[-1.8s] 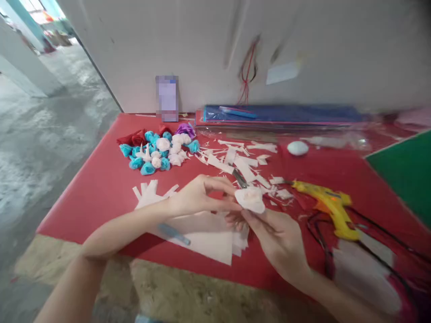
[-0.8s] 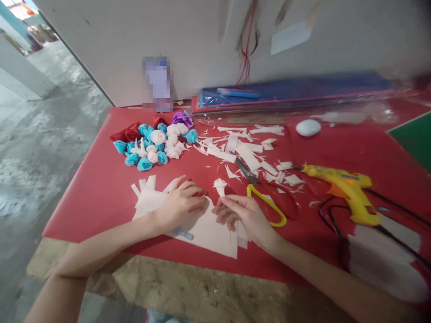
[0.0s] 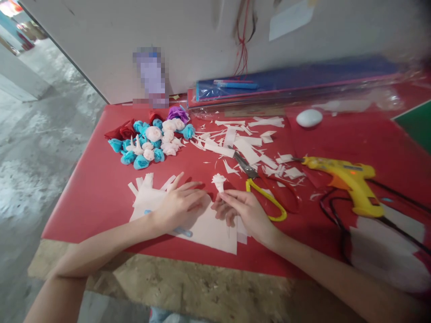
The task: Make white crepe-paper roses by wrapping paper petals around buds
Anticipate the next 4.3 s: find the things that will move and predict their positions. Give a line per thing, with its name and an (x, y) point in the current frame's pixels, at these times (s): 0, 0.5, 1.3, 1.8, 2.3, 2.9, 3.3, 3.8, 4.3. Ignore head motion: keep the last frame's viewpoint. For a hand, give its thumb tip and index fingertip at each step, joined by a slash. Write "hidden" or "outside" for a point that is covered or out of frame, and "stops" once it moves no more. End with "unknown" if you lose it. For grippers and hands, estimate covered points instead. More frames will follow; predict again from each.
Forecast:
white crepe-paper rose: (219, 181) (219, 181) (220, 182) (220, 181) (220, 181) (224, 179) (234, 201) (273, 220) (307, 184)
white crepe-paper petal: hidden hidden hidden hidden hidden (202, 191) (212, 204) (238, 191) (266, 179)
left hand: (203, 202)/(206, 198) (199, 201)/(206, 196) (206, 199)/(206, 197) (206, 198)/(205, 201) (204, 196)/(203, 197) (196, 183)/(196, 185) (213, 186)/(209, 184) unknown
right hand: (218, 193)/(216, 205) (218, 192)/(217, 204) (217, 192)/(217, 203) (218, 192)/(217, 203) (218, 193)/(217, 204) (221, 190)/(215, 201) (230, 210)/(216, 217) (256, 213)/(231, 212) (268, 201)/(262, 218)

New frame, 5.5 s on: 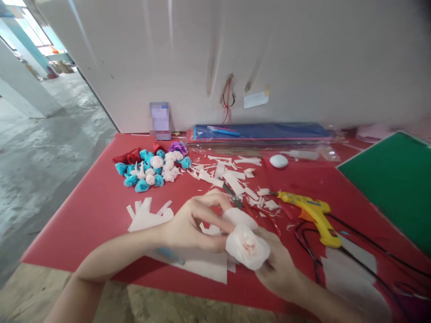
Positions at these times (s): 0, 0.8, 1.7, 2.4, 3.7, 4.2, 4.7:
white crepe-paper rose: (248, 247) (246, 231) (251, 255) (247, 235) (235, 215) (237, 218) (237, 214)
white crepe-paper petal: (238, 220) (234, 212) (236, 218) (239, 222) hidden hidden hidden
left hand: (239, 244)/(239, 249) (238, 238)/(237, 235) (231, 217)/(239, 213) (230, 229)/(254, 239) (230, 226)/(243, 222) (230, 229)/(244, 226) (231, 225)/(242, 223)
right hand: (236, 244)/(222, 246) (243, 230)/(228, 238) (243, 234)/(229, 230) (243, 232)/(232, 233) (235, 220)/(227, 203) (238, 224)/(234, 218) (235, 219)/(229, 224)

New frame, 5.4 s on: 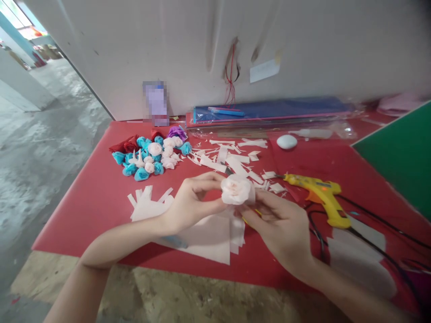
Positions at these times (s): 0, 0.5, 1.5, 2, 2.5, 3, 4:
white crepe-paper rose: (236, 190) (237, 189) (248, 192) (249, 195) (256, 194) (256, 193) (241, 204)
left hand: (235, 202)/(240, 205) (236, 203)/(243, 194) (240, 204)/(233, 207) (239, 205)/(231, 209) (233, 205)/(239, 215) (241, 208)/(241, 212) (242, 226)/(244, 218)
right hand: (236, 201)/(233, 207) (241, 198)/(244, 214) (239, 205)/(238, 211) (242, 208)/(241, 217) (249, 207)/(252, 218) (249, 205)/(249, 217) (234, 221)/(240, 231)

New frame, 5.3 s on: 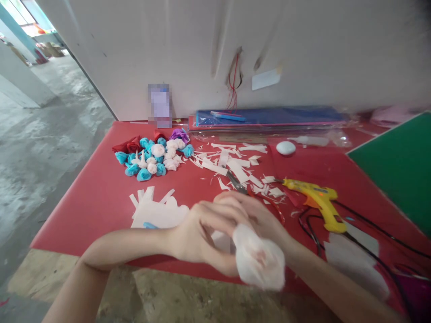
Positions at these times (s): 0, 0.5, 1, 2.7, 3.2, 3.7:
white crepe-paper rose: (260, 260) (240, 224) (225, 196) (254, 239) (252, 206) (254, 200)

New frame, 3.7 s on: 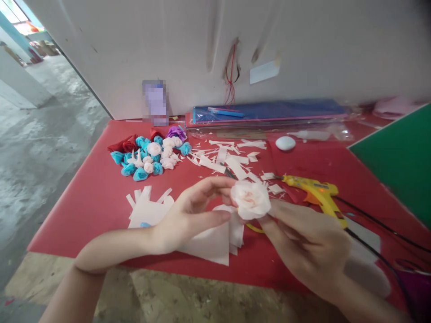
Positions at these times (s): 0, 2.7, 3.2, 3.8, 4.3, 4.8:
white crepe-paper rose: (251, 199) (245, 226) (249, 227) (249, 221) (266, 218) (263, 233)
left hand: (231, 217)/(243, 189) (244, 222)/(203, 229) (226, 225)/(219, 233) (224, 215)/(218, 224) (242, 207)/(231, 228) (244, 229)/(233, 232)
right hand: (254, 213)/(256, 235) (230, 239)/(241, 266) (240, 232)/(266, 267) (244, 228)/(265, 266) (248, 232)/(236, 242) (238, 224)/(248, 245)

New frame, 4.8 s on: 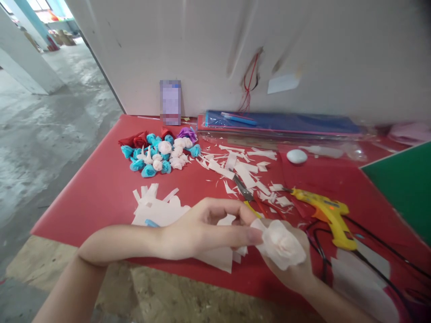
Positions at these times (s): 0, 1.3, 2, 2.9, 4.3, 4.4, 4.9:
white crepe-paper rose: (281, 244) (269, 262) (268, 265) (269, 267) (243, 224) (239, 227) (228, 229)
left hand: (266, 238)/(253, 239) (269, 285)/(260, 255) (258, 287)/(257, 254) (261, 285)/(255, 255) (256, 252)/(265, 197) (255, 257)/(269, 201) (246, 259)/(270, 218)
right hand: (254, 232)/(259, 255) (268, 251)/(253, 243) (267, 240)/(243, 238) (268, 240)/(250, 243) (257, 237)/(260, 268) (256, 238)/(260, 270) (273, 251)/(241, 244)

